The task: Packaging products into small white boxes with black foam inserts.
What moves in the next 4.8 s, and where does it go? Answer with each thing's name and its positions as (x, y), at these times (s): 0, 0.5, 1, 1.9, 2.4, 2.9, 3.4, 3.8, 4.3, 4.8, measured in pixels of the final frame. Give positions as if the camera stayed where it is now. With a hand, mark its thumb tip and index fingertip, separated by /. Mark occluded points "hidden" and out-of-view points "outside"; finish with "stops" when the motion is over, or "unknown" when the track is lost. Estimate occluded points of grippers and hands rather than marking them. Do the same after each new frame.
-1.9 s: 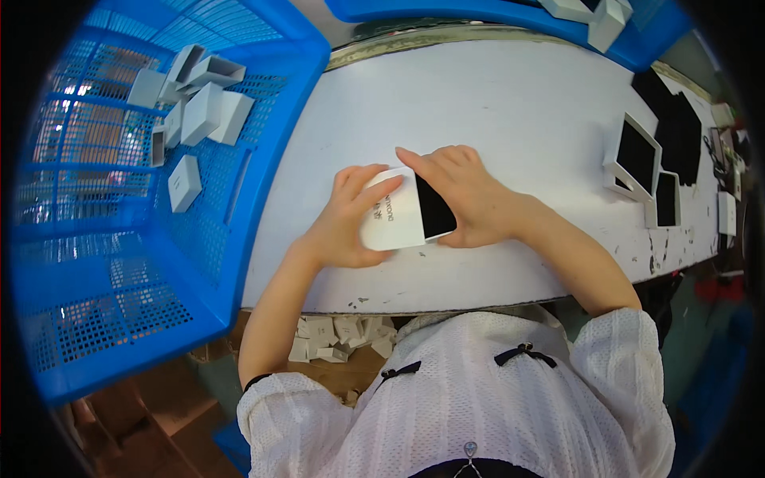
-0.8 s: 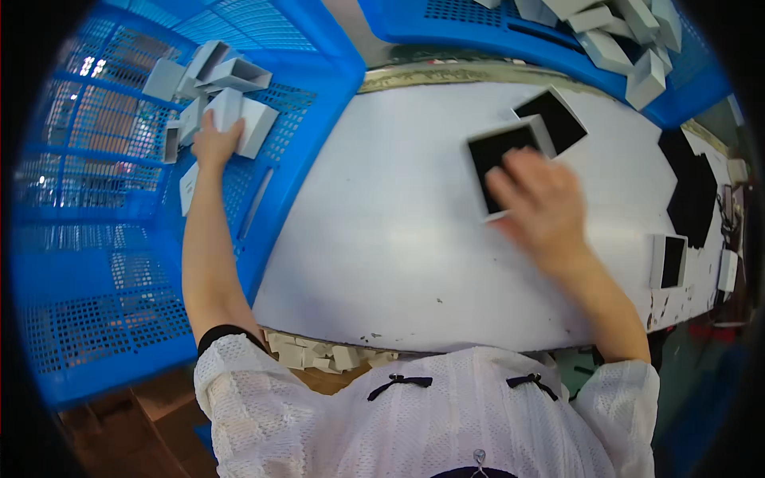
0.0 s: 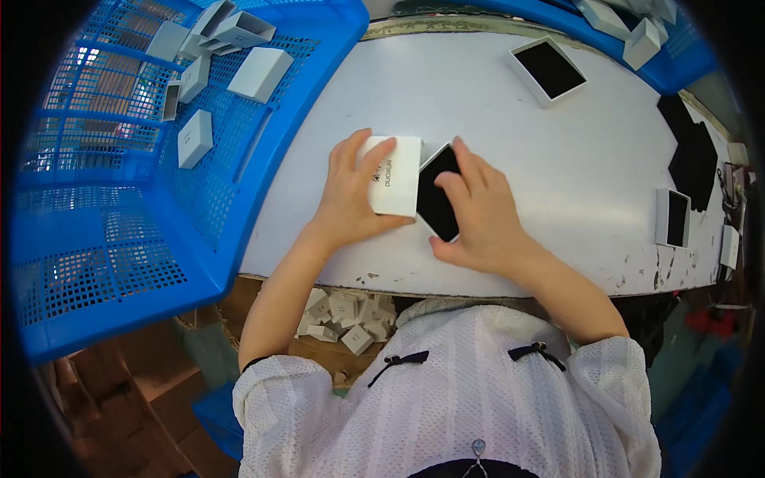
white printed box sleeve: (393, 176) (434, 220) hidden hidden hidden hidden hidden hidden hidden hidden
white printed box sleeve: (261, 74) (261, 74) (261, 74) (405, 170) (450, 214) hidden hidden hidden hidden hidden
white tray with black foam: (547, 71) (547, 71) (545, 80) (448, 159) hidden hidden hidden hidden hidden hidden
white printed box sleeve: (195, 139) (195, 139) (195, 139) (195, 139) (195, 139) (195, 139) (200, 135) (446, 188) (453, 184) (483, 213)
white tray with black foam: (674, 217) (674, 217) (674, 217) (674, 217) (674, 217) (672, 220) (583, 162) (521, 149) (506, 181) (579, 166)
left hand: (403, 215)/(387, 138) (440, 260)/(454, 199) (295, 122)/(267, 64) (414, 219)/(395, 140) (453, 246)/(456, 186) (296, 304)/(263, 234) (213, 143)/(183, 144) (422, 237)/(425, 165) (427, 227)/(435, 154) (433, 235)/(469, 226)
right hand: (441, 235)/(443, 182) (420, 263)/(418, 196) (528, 116)/(545, 80) (458, 192)/(458, 123) (428, 247)/(447, 164) (665, 194)/(692, 186) (654, 202)/(662, 140) (536, 184)/(522, 113) (513, 214)/(525, 143) (541, 226)/(564, 163)

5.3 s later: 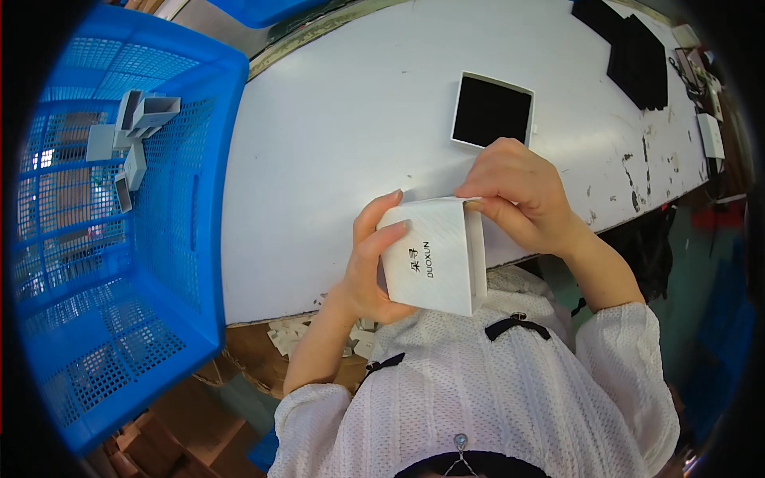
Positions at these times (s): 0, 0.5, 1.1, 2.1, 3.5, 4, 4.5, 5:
white printed box sleeve: (433, 255) (465, 278) (484, 281) (478, 304) (386, 214) (405, 220) (411, 227) (443, 239)
white tray with black foam: (493, 112) (493, 112) (493, 112) (493, 112) (433, 161) (451, 215) (453, 225) hidden
left hand: (432, 283)/(412, 226) (464, 308)/(442, 215) (479, 301)/(489, 289) (469, 334)/(470, 232) (399, 234)/(356, 159) (412, 245)/(389, 154) (444, 254)/(398, 194) (430, 271)/(423, 199)
right hand: (477, 206)/(466, 194) (485, 247)/(479, 231) (494, 269)/(485, 236) (491, 265)/(485, 246) (438, 194)/(435, 114) (454, 246)/(422, 171) (440, 279)/(444, 149) (437, 276)/(424, 206)

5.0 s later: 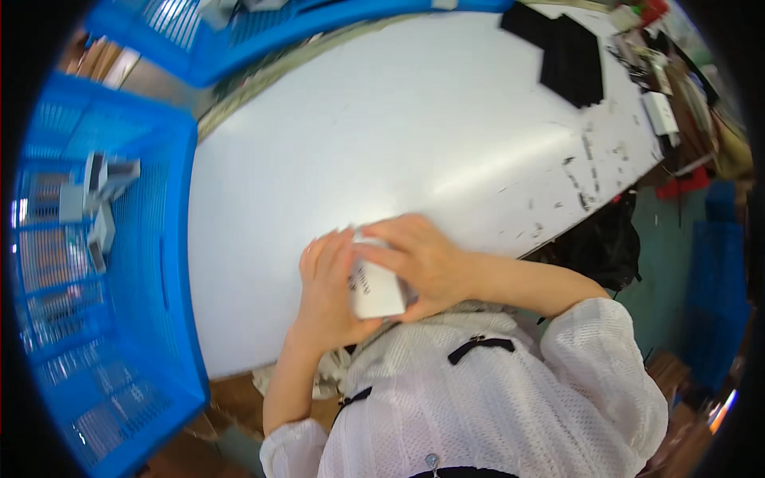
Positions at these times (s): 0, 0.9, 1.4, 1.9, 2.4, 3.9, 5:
white box tray: hidden outside outside (356, 162) (404, 137) (229, 147) (229, 147)
white box tray: hidden hidden hidden hidden outside (375, 34) (350, 129)
white box tray: hidden hidden hidden hidden hidden (324, 25) (330, 63)
black foam insert: hidden hidden (532, 76) (488, 72) (417, 139) (225, 150) (225, 150)
black foam insert: hidden hidden hidden hidden (518, 71) (532, 74) (341, 156)
left hand: (383, 308)/(359, 244) (301, 223)/(273, 179) outside (361, 201)/(356, 176) (420, 182)/(382, 90) (331, 89)/(323, 65) (344, 241)/(365, 169)
right hand: (389, 311)/(360, 251) (567, 113)/(560, 45) (550, 100)/(552, 75) (526, 93)/(505, 64) (446, 168)/(436, 152) (532, 112)/(529, 73) (507, 122)/(510, 75)

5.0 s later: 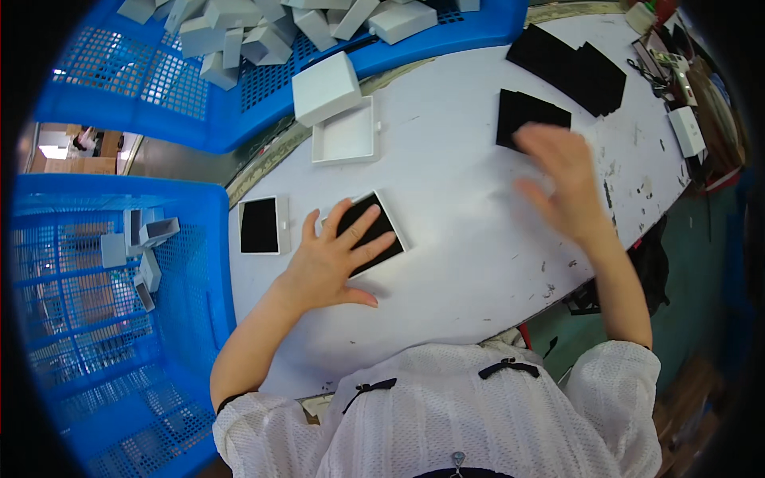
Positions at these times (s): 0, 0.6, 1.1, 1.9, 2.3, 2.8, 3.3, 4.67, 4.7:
white box tray: (363, 233) (400, 307) stops
white box tray: (345, 131) (432, 200) (424, 208) (334, 240) stops
white box tray: (325, 87) (325, 87) (325, 87) (359, 96) (441, 176) (369, 185) (284, 160) stops
black foam insert: (365, 233) (386, 317) stops
black foam insert: (534, 119) (495, 146) (425, 202) (331, 241) stops
black foam insert: hidden (531, 131) (531, 131) (517, 141) (479, 170) (373, 182) (303, 146) stops
black foam insert: hidden hidden hidden hidden hidden (603, 77) (596, 78) (362, 184) (360, 181)
left hand: (373, 302)/(389, 239) (424, 240)/(424, 180) (423, 238)/(419, 161) (363, 129)/(362, 62) (425, 214)/(413, 125) (355, 227)/(382, 199) (351, 75)/(338, 45) (332, 237)/(352, 183) (329, 224)/(343, 167)
right hand: (523, 186)/(525, 139) (517, 179)/(514, 165) (454, 247)/(444, 223) (522, 176)/(518, 152) (478, 219)/(470, 204) (582, 91)/(595, 57) (579, 106)/(595, 60) (585, 100)/(601, 69) (584, 99)/(602, 66)

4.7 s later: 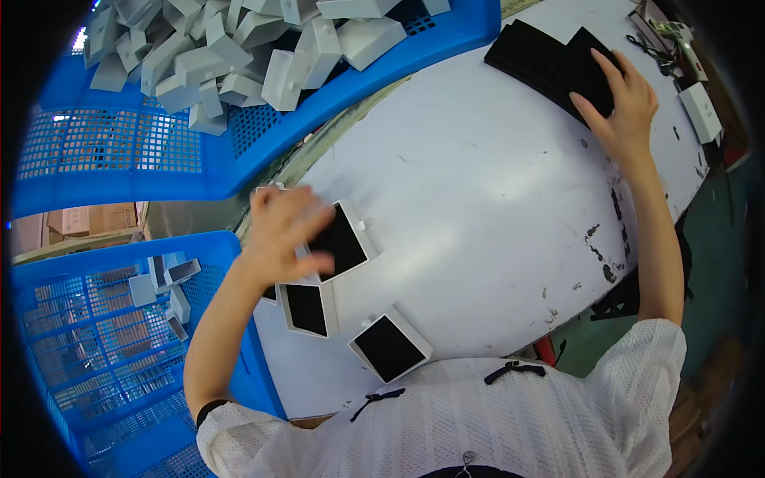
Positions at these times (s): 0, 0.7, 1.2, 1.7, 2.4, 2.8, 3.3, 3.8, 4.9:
white box tray: (283, 80) (449, 204) (447, 196) (453, 202) (303, 251) stops
white box tray: (319, 51) (319, 51) (319, 51) (319, 51) (319, 51) (390, 116) (448, 222) (447, 200) (382, 195)
black foam insert: (591, 69) (467, 199) (447, 190) (452, 198) (301, 250) stops
black foam insert: hidden (524, 61) (524, 61) (524, 61) (524, 51) (532, 61) (447, 183) (446, 193) (378, 195)
black foam insert: hidden (586, 95) (586, 95) (586, 95) (589, 83) (593, 80) (517, 156) (546, 155) (546, 158)
left hand: (326, 266)/(329, 212) (449, 241)/(433, 173) (456, 231)/(421, 142) (459, 229)/(457, 158) (337, 141)/(328, 124) (387, 160)/(378, 152) (450, 231)/(452, 148) (442, 246)/(454, 168) (378, 237)/(402, 196)
right hand: (580, 93)/(594, 51) (485, 230)/(464, 191) (469, 252)/(461, 197) (479, 269)/(460, 233) (546, 80)/(550, 54) (575, 104)/(572, 88) (490, 209)/(474, 188) (518, 223)/(510, 175) (535, 223)/(530, 178)

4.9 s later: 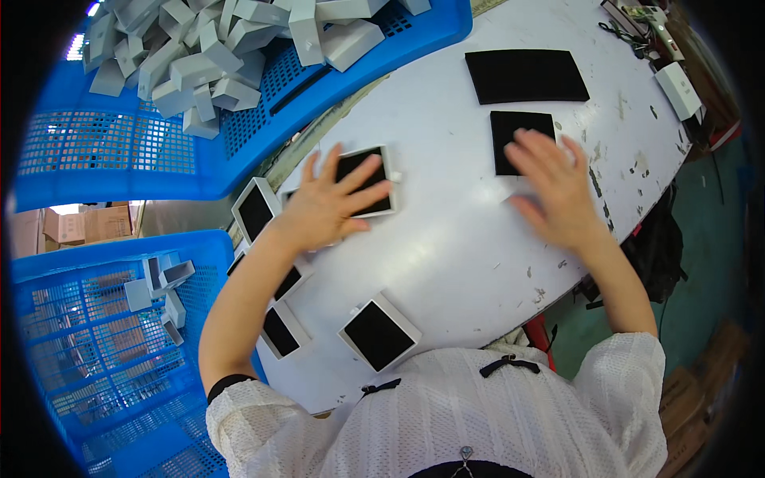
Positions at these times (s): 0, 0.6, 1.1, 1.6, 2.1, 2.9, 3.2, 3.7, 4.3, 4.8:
white box tray: (366, 182) (281, 172) stops
white box tray: (306, 32) (279, 39) (445, 205) (449, 195) (337, 187) stops
white box tray: (353, 44) (353, 44) (353, 44) (353, 44) (353, 44) (443, 192) (456, 192) (440, 179) (476, 229) (476, 229)
white box tray: hidden hidden hidden hidden (359, 99) (359, 99) (359, 99) (359, 99) (435, 132) (441, 129)
black foam insert: (362, 182) (281, 172) stops
black foam insert: (522, 141) (502, 160) (462, 195) (447, 193) (334, 188) stops
black foam insert: (498, 76) (498, 76) (498, 76) (498, 76) (507, 75) (470, 171) (462, 187) (440, 177) (476, 229) (476, 229)
black foam insert: (558, 75) (558, 75) (558, 75) (558, 75) (565, 76) (548, 123) (548, 123) (548, 123) (471, 122) (439, 132)
left hand: (365, 228)/(388, 187) (262, 70)/(261, 59) (452, 234)/(435, 178) (449, 241)/(455, 176) (378, 60)/(346, 25) (453, 227)/(413, 143) (463, 245)/(449, 160) (445, 241)/(459, 199) (431, 180)/(409, 78) (438, 179)/(426, 101)
right hand: (517, 205)/(507, 159) (523, 194)/(516, 157) (482, 243)/(471, 224) (479, 237)/(470, 196) (535, 104)/(524, 55) (504, 199)/(494, 185) (489, 231)/(471, 209) (495, 252)/(485, 216) (488, 159)/(466, 115) (468, 161)/(460, 133)

